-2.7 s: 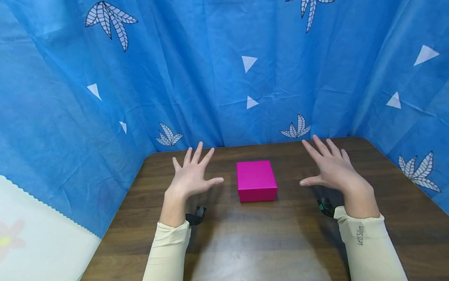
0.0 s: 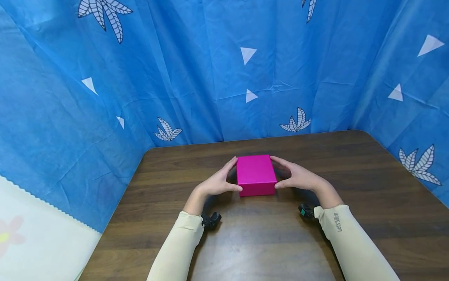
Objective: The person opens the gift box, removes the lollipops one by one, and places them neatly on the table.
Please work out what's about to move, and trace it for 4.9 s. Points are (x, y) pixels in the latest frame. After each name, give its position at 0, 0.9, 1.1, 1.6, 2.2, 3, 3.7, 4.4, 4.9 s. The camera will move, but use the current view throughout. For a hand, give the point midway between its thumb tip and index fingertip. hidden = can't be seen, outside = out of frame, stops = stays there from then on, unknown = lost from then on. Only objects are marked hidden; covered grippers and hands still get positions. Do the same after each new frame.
pink gift box lid: (256, 170) (257, 166) (257, 165) (257, 161) (258, 159) stops
left hand: (240, 173) (240, 168) (240, 166) (240, 162) (238, 157) (237, 157) (236, 156) (236, 156) (236, 152)
right hand: (273, 171) (274, 166) (274, 165) (275, 163) (273, 158) (275, 155) (277, 155) (277, 153) (277, 151)

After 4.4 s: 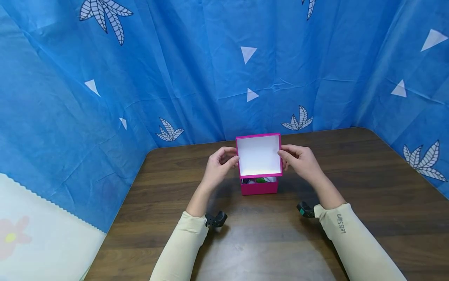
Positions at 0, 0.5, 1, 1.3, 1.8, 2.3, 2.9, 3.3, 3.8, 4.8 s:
pink gift box lid: (259, 155) (260, 155) (256, 153) (248, 149) (233, 151) (220, 156) (208, 160) (201, 163) (198, 167) (198, 176)
left hand: (238, 155) (238, 151) (235, 148) (227, 145) (214, 146) (200, 148) (190, 152) (183, 155) (180, 159) (181, 169)
right hand: (278, 152) (278, 150) (276, 146) (268, 148) (250, 156) (236, 160) (223, 163) (215, 167) (214, 172) (214, 182)

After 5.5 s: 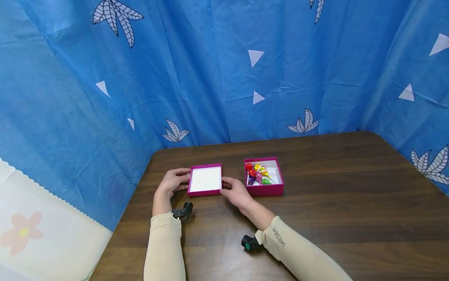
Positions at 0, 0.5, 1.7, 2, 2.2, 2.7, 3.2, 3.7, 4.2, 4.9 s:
left hand: (189, 174) (189, 174) (204, 142) (224, 145) (233, 148) (240, 159) (244, 164) stops
right hand: (219, 186) (219, 187) (224, 157) (242, 146) (251, 141) (259, 147) (264, 157) (266, 167) (265, 172) (265, 168)

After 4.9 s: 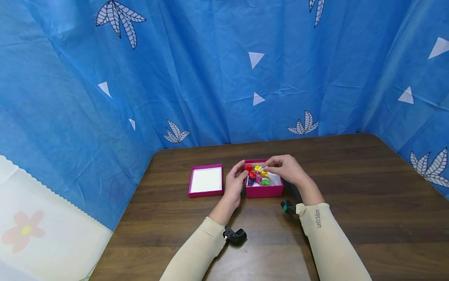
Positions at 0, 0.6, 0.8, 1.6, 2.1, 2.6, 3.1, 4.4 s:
red lollipop: (254, 173) (257, 168) (261, 161) (278, 148) (284, 152) (289, 155) (290, 156) (283, 158)
right hand: (265, 169) (270, 160) (275, 154) (293, 146) (296, 152) (295, 158) (295, 163) (291, 168)

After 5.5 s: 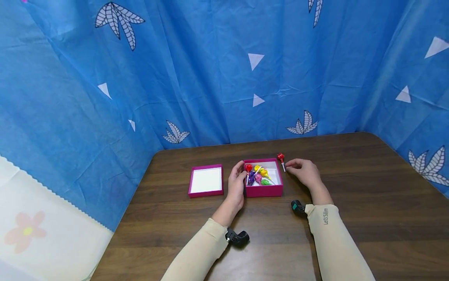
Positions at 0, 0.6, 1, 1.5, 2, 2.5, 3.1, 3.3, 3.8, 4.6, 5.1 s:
red lollipop: (248, 168) (248, 168) (248, 168) (248, 168) (247, 168) (248, 169) (248, 171) (248, 170) (248, 168) (269, 151) (283, 150)
right hand: (288, 167) (275, 153) (260, 162) (252, 165) (250, 167) (249, 167) (248, 169) (248, 169) (248, 167) (270, 150) (285, 148)

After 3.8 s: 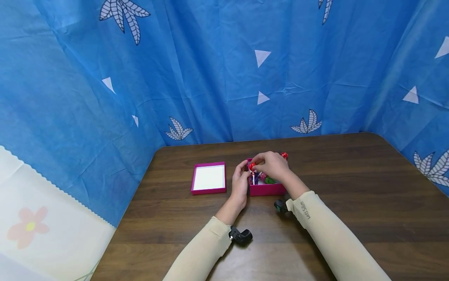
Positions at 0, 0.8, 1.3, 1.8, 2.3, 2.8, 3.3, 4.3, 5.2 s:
red lollipop: (253, 167) (274, 150) (288, 149) (294, 155) (295, 156) (293, 156) (293, 156) (293, 156) hidden
right hand: (252, 166) (275, 149) (290, 147) (296, 153) (297, 153) (296, 154) (296, 153) (293, 139) (261, 155)

